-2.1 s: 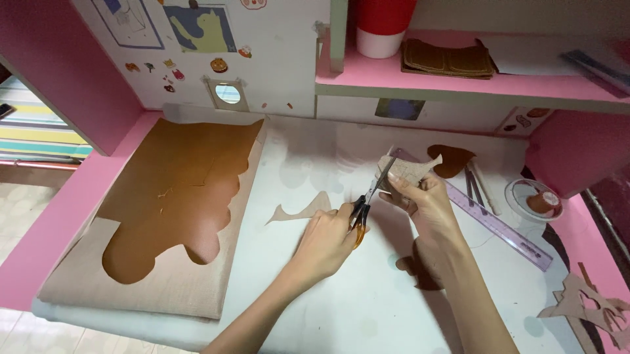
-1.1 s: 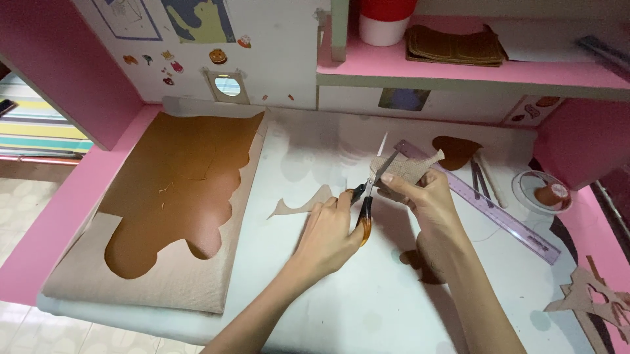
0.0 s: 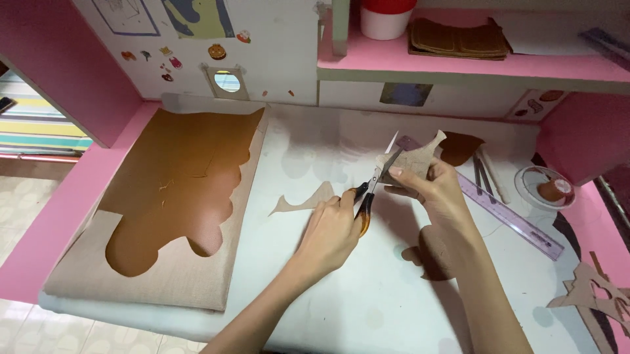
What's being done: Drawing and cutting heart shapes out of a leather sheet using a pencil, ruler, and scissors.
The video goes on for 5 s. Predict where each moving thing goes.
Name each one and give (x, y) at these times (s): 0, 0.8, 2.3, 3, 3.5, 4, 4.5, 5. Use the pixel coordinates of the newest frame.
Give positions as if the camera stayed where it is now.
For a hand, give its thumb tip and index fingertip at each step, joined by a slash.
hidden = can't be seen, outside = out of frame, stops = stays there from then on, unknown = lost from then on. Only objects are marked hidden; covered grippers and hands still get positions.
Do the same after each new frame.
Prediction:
small leather piece with beige backing: (413, 162) (415, 160) (412, 163) (413, 163) (412, 163) (409, 160) (396, 149) (395, 158)
left hand: (356, 219)/(350, 196) (355, 217)/(350, 197) (360, 219)/(352, 197) (356, 219)/(351, 201) (354, 218)/(351, 202) (352, 220)/(352, 212) (365, 225)/(358, 204) (363, 219)/(350, 192)
right hand: (391, 173)/(394, 161) (398, 168)/(401, 152) (393, 175)/(396, 154) (396, 175)/(398, 156) (398, 177)/(402, 161) (392, 175)/(399, 156) (396, 165)/(395, 159) (400, 171)/(402, 172)

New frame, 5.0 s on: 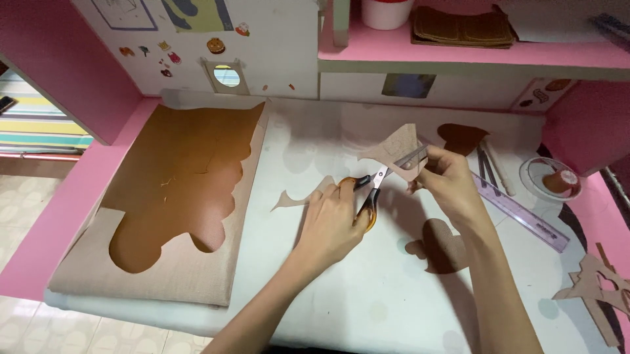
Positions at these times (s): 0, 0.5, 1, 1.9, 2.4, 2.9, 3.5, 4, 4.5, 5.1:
small leather piece with beige backing: (398, 150) (396, 153) (397, 154) (395, 154) (396, 153) (386, 165) (387, 168) (393, 173) (391, 177) (400, 177)
left hand: (366, 213)/(353, 185) (364, 212)/(356, 189) (362, 212)/(356, 192) (355, 213)/(354, 202) (359, 212)/(354, 200) (366, 209)/(352, 189) stops
right hand: (403, 164)/(406, 165) (403, 164)/(404, 165) (403, 164)/(403, 167) (395, 162)/(401, 164) (404, 156)/(405, 156) (389, 167)/(397, 170) (393, 172)/(401, 168) (395, 162)/(403, 163) stops

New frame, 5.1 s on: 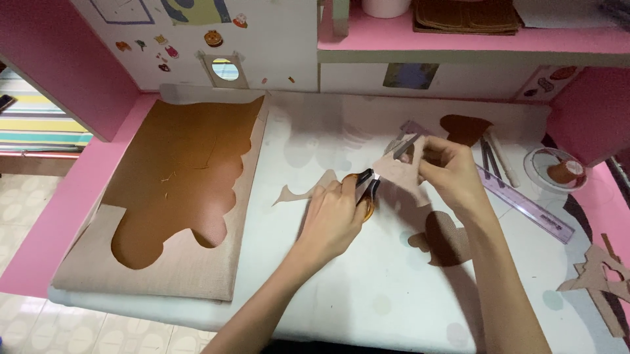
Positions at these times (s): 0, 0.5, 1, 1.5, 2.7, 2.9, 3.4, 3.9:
left hand: (362, 203)/(353, 184) (363, 202)/(355, 184) (360, 202)/(353, 184) (370, 208)/(355, 183) (374, 209)/(357, 178) (371, 207)/(356, 180) (368, 206)/(354, 179) (361, 201)/(352, 180)
right hand: (396, 158)/(400, 156) (398, 156)/(400, 148) (399, 152)/(401, 149) (392, 158)/(394, 148) (387, 152)/(388, 147) (387, 152)/(389, 148) (387, 154)/(390, 151) (395, 151)/(398, 149)

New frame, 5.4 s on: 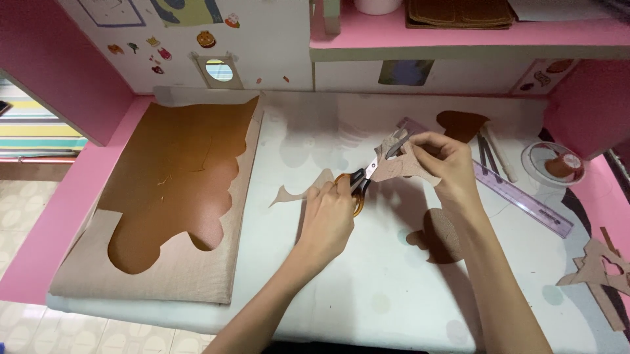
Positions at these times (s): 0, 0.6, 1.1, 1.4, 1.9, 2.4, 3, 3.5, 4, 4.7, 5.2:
small leather piece with beige backing: (399, 162) (403, 164) (389, 167) (370, 161) (374, 155) (373, 153) (375, 155) (370, 163) (374, 164) (383, 169) (384, 166)
left hand: (351, 201)/(346, 187) (352, 201)/(346, 190) (369, 206)/(350, 180) (368, 203)/(350, 176) (362, 201)/(350, 179) (358, 196)/(349, 178) (358, 200)/(351, 183) (363, 200)/(350, 180) (357, 200)/(349, 178) stops
right hand: (409, 148)/(404, 144) (404, 148)/(404, 142) (390, 155)/(391, 153) (379, 159)/(379, 153) (391, 149)/(384, 146) (389, 151)/(385, 143) (388, 153)/(386, 148) (383, 160)/(381, 153) (387, 157)/(387, 150) (403, 153)/(399, 146) (405, 151)/(401, 145)

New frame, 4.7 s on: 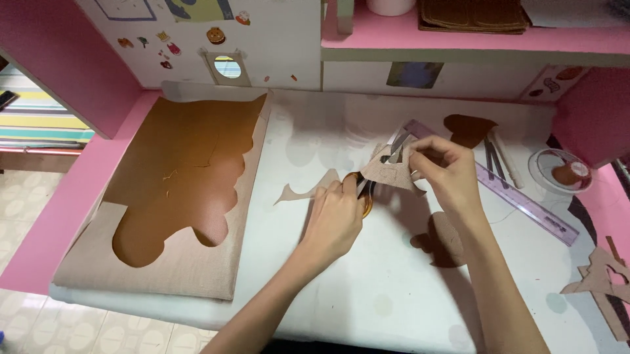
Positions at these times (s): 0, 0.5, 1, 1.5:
scissors with black and orange handles: (370, 180) (370, 179) (357, 160) (350, 158)
small leather piece with beige backing: (391, 170) (392, 167) (382, 207) (382, 207)
tiny leather heart: hidden hidden (410, 141) (389, 153)
left hand: (362, 199)/(355, 187) (361, 200)/(355, 184) (364, 182)/(358, 183) (362, 175)/(365, 175)
right hand: (411, 155)/(406, 148) (413, 153)/(409, 147) (414, 153)/(415, 144) (392, 155)/(391, 161)

